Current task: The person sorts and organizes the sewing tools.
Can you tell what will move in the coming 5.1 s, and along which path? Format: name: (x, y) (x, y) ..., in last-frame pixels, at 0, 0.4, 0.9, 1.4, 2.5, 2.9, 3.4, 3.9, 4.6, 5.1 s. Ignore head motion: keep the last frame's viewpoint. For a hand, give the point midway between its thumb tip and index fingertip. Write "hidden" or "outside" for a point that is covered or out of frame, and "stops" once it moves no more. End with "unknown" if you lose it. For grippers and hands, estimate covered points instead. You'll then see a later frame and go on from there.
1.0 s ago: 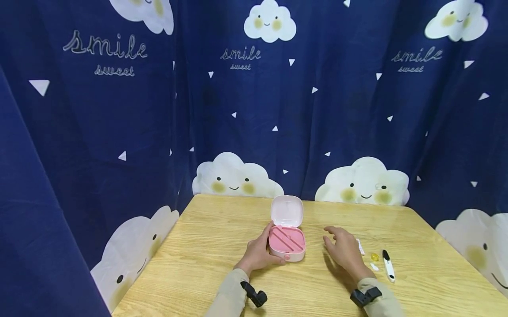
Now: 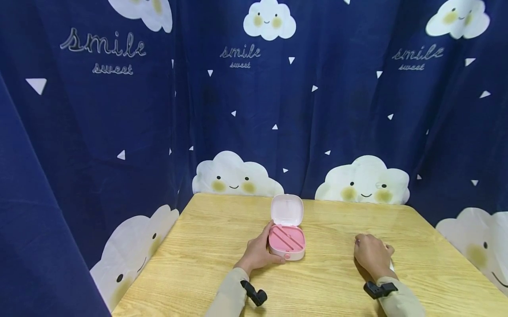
small pink and white seam ripper: hidden hidden hidden hidden (344, 233) (332, 230) (306, 229) (285, 233) (279, 237) (278, 236)
right hand: (358, 242) (358, 246) (357, 246) (359, 247) (342, 231) (329, 227) (304, 229) (283, 234) (279, 240) (278, 242)

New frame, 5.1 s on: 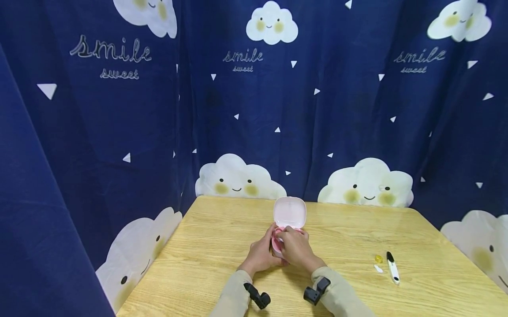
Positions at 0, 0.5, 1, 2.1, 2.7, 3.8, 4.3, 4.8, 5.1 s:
right hand: (281, 244) (281, 241) (282, 238) (331, 240) (362, 248) (378, 256) (378, 257) (377, 252) (373, 249)

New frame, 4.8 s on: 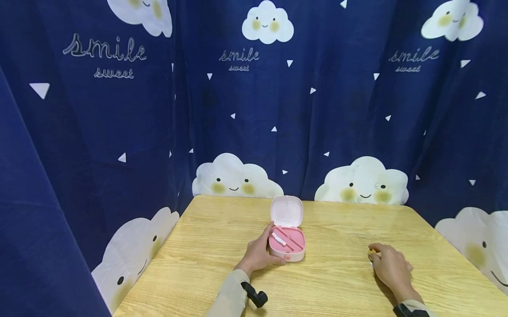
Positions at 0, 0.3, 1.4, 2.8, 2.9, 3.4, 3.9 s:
gold thimble ring: (372, 253) (369, 250) (323, 242) (286, 246) stops
right hand: (373, 249) (369, 247) (323, 240) (287, 247) stops

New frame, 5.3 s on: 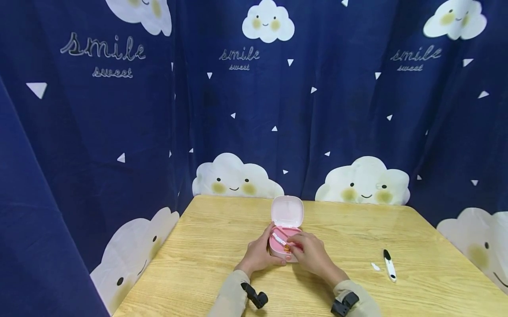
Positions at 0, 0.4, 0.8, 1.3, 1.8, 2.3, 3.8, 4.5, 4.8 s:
white thread snips with black cap: (390, 265) (390, 265) (390, 265) (390, 265) (390, 265) (386, 257) hidden (359, 244) (351, 242)
right hand: (291, 245) (299, 242) (317, 240) (349, 239) (381, 247) (387, 257) unknown

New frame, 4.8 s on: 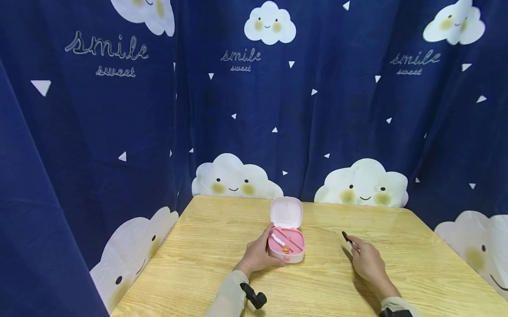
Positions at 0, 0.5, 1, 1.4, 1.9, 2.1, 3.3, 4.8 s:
white thread snips with black cap: (351, 243) (328, 242) (310, 239) (298, 240) (290, 239) (290, 240) (283, 237) (285, 237)
right hand: (351, 241) (328, 239) (309, 238) (298, 239) (292, 239) (290, 239) (283, 239) (283, 239)

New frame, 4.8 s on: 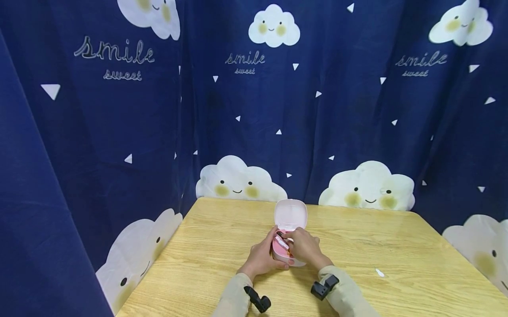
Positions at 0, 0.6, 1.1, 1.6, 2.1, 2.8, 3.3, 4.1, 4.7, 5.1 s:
right hand: (288, 242) (288, 242) (288, 241) (288, 241) (298, 237) (325, 237) (354, 248) (376, 265) stops

